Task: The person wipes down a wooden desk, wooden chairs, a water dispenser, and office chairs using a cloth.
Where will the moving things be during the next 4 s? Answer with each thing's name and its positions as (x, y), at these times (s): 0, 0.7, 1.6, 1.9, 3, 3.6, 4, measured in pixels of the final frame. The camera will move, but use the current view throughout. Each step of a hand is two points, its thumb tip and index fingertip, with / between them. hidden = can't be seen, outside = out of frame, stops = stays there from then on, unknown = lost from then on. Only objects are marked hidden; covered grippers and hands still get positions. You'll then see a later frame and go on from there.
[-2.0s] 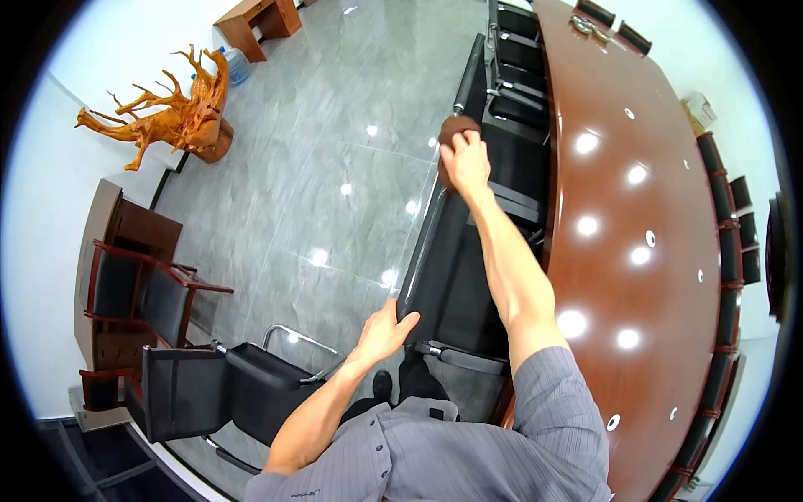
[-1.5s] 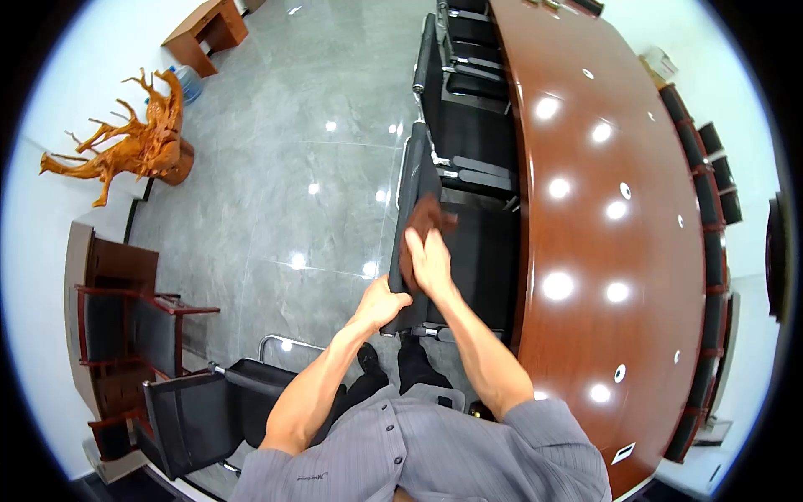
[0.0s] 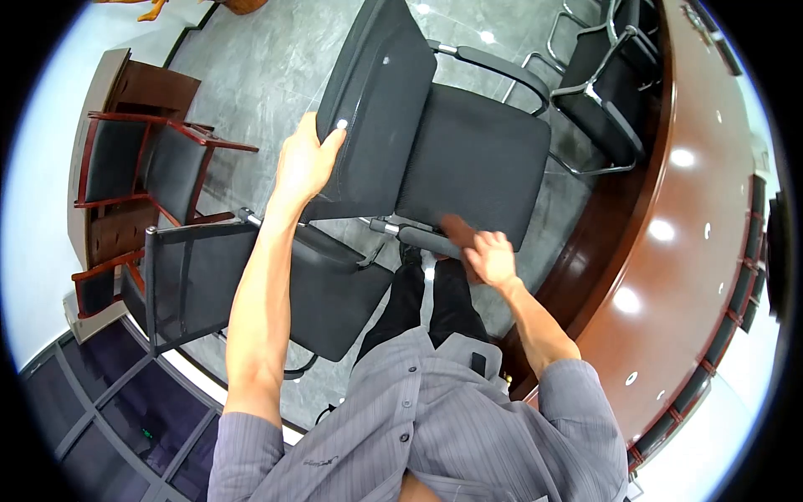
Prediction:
brown cleaning cloth: (462, 241) (438, 213) (411, 165) (495, 96) (514, 221) (422, 206) (542, 174)
left hand: (341, 130)/(324, 124) (435, 198)/(432, 190) (427, 210)/(418, 216) stops
right hand: (469, 254)/(473, 244) (437, 196)/(434, 201) (420, 168)/(418, 167) (505, 101)/(505, 93) (519, 212)/(529, 215) (442, 229)/(436, 226) (547, 167)/(543, 158)

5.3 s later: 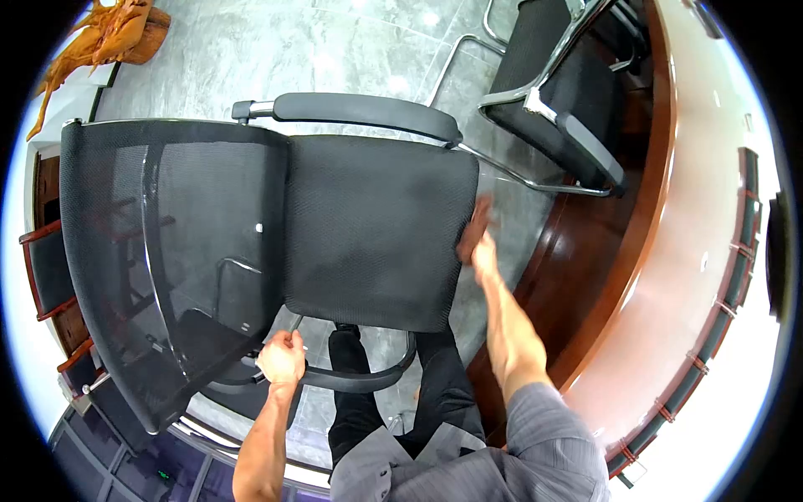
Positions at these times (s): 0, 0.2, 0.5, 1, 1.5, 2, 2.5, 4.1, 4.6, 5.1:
brown cleaning cloth: (473, 230) (456, 296) (429, 289) (338, 310) (445, 274) (675, 41) hidden (510, 76) outside (574, 60)
black mesh office chair: (307, 232) (308, 235) (289, 231) (217, 244) stops
black office chair with striped mesh back: (558, 98) (558, 98) (558, 98) (558, 98) (558, 98) (558, 98) (558, 98) (546, 42) (563, 39) (573, 40)
left hand: (295, 332)/(291, 342) (296, 332)/(290, 342) (261, 326)/(259, 333) (191, 333)/(188, 334) (306, 327)/(303, 320) (569, 11)/(535, 28) unknown
right hand: (476, 232)/(470, 223) (464, 285)/(457, 276) (430, 291)/(425, 284) (342, 307)/(349, 299) (466, 283)/(456, 259) (682, 58)/(666, 37) unknown

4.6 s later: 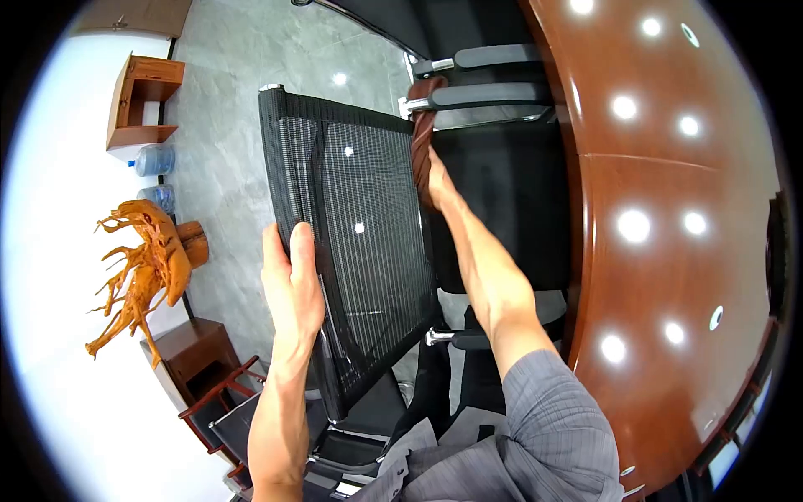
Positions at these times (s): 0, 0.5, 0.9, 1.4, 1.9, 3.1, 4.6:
brown cleaning cloth: (423, 132) (409, 352) (473, 342) (444, 346) (311, 347) (402, 291) (381, 291)
black office chair with striped mesh back: (445, 220) (444, 221) (445, 222) (411, 220) (314, 244) (312, 251) (312, 251)
left hand: (301, 226)/(296, 226) (320, 237)/(300, 224) (329, 258)/(301, 232) (264, 294)/(257, 267) (177, 293)/(167, 290) (211, 294)/(191, 284) (335, 313)/(330, 319)
right hand: (430, 144)/(406, 144) (409, 353)/(414, 349) (499, 352)/(508, 342) (463, 336)/(473, 333) (324, 348)/(331, 338) (399, 301)/(410, 300) (387, 283)/(375, 275)

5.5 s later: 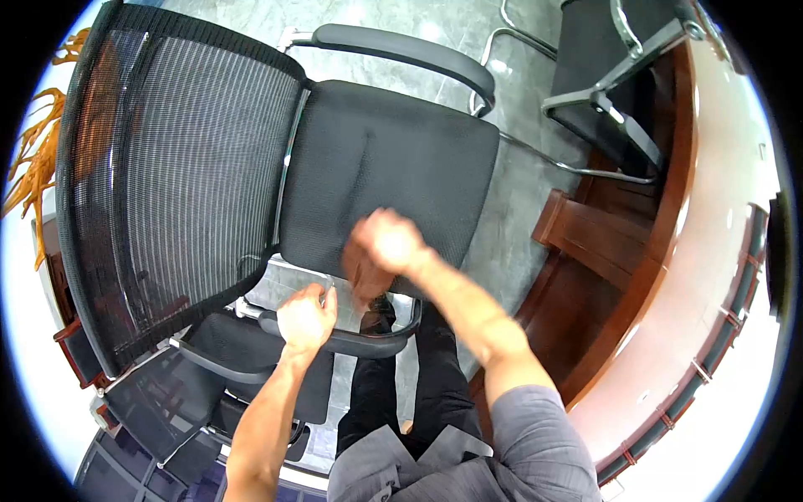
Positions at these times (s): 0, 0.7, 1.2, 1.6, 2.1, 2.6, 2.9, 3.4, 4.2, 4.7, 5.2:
brown cleaning cloth: (364, 266) (328, 121) (290, 270) (439, 242) (466, 263) (393, 270) (376, 261) (470, 254) hidden hidden hidden
black office chair with striped mesh back: (307, 176) (307, 176) (307, 176) (309, 189) (313, 182) (259, 191) (235, 199) (202, 170) stops
left hand: (332, 291)/(319, 297) (333, 292)/(318, 301) (330, 289)/(318, 294) (333, 294)/(322, 299) (343, 303)/(328, 309) (254, 307)/(245, 315) (231, 310)/(225, 317) (376, 332)/(371, 326) unknown
right hand: (378, 235)/(378, 230) (350, 98)/(353, 93) (316, 283)/(309, 272) (481, 229)/(476, 218) (463, 267)/(460, 266) (385, 278)/(387, 279) (369, 279)/(371, 279) (479, 271)/(469, 252) unknown

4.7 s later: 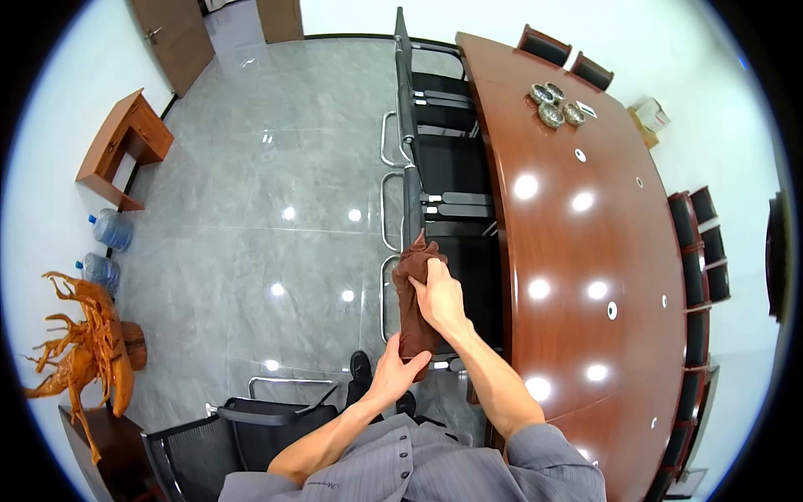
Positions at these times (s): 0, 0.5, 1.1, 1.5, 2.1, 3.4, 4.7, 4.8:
brown cleaning cloth: (415, 291) (401, 201) (432, 331) (377, 325) (262, 361) (342, 316) (284, 273) (298, 254)
black mesh office chair: (458, 299) (458, 299) (442, 289) (411, 300) (294, 310) (295, 318) (288, 309) (288, 309)
left hand: (427, 353)/(404, 331) (426, 336)/(419, 326) (424, 322)/(425, 315) (354, 311)/(355, 309) (183, 322)/(183, 328) (297, 363)/(295, 363) (299, 356)/(295, 362) (298, 356)/(295, 361)
right hand: (411, 280)/(427, 267) (398, 179)/(417, 168) (432, 333)/(428, 322) (372, 323)/(375, 310) (271, 359)/(261, 354) (347, 343)/(344, 329) (293, 267)/(294, 267) (309, 251)/(308, 247)

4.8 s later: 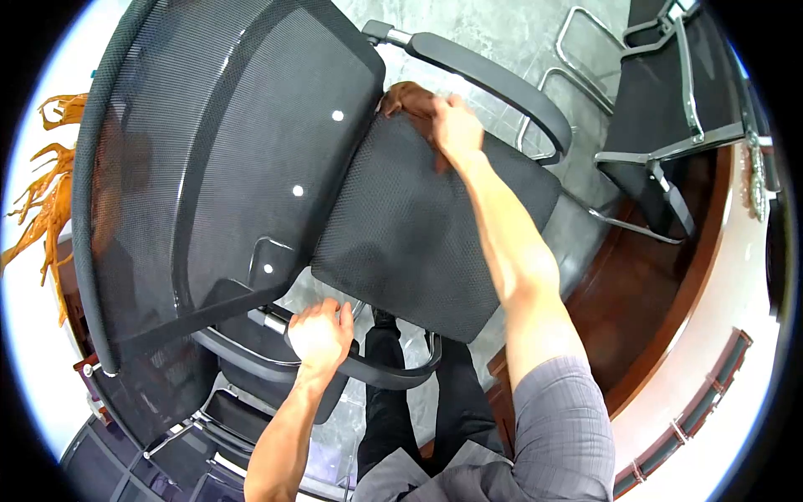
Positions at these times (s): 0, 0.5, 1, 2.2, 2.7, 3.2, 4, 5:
brown cleaning cloth: (414, 110) (454, 277) (542, 186) (406, 311) outside (247, 36) (441, 136) (437, 125)
black mesh office chair: (358, 201) (358, 201) (362, 199) (273, 186) (263, 181) (263, 181) (279, 191) (293, 186)
left hand: (346, 305)/(335, 311) (349, 309)/(336, 317) (348, 306)/(335, 315) (240, 292)/(232, 300) (280, 237)/(278, 236) (217, 81)/(214, 82) (362, 25)/(353, 36) (366, 26)/(353, 39)
right hand: (439, 115)/(438, 107) (431, 303)/(429, 298) (572, 199)/(576, 182) (411, 308)/(412, 292) (330, 84)/(322, 40) (284, 46)/(251, 36) (430, 129)/(426, 130) (440, 127)/(436, 129)

